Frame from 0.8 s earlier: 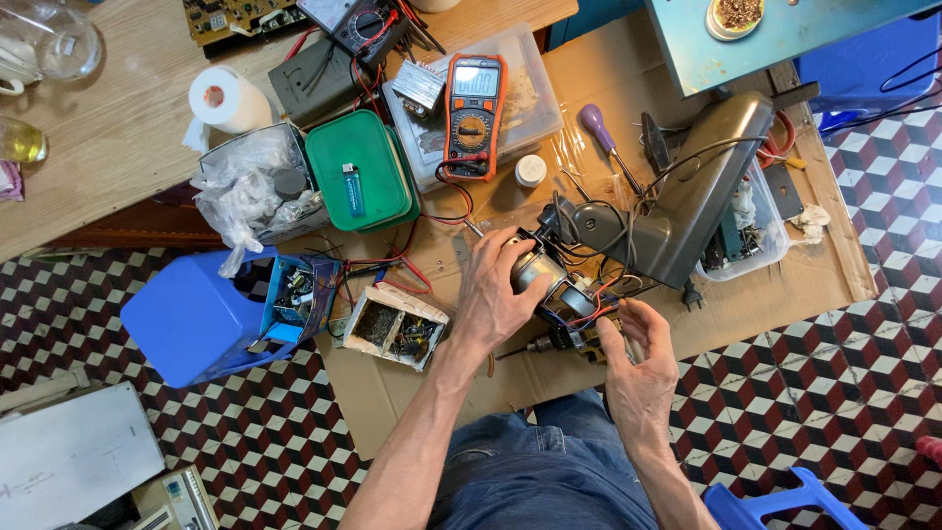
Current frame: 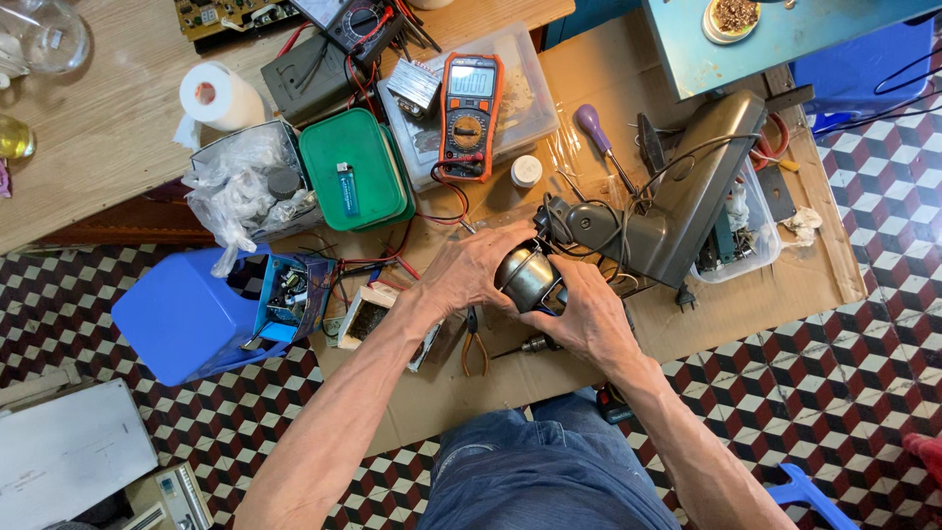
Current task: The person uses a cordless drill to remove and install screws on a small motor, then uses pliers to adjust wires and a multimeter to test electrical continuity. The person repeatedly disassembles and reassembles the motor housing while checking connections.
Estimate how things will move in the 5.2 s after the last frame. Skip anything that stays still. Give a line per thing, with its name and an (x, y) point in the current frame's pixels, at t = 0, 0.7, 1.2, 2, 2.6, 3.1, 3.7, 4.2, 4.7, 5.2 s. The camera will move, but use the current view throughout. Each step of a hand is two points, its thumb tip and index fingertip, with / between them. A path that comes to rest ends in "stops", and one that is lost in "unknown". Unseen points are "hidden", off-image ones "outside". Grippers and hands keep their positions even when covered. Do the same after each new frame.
left hand: (511, 310)/(532, 231) (514, 311)/(533, 225) (537, 306)/(531, 238) stops
right hand: (530, 317)/(553, 257) (545, 250)/(548, 249) (547, 251)/(549, 250) (552, 249)/(550, 252) stops

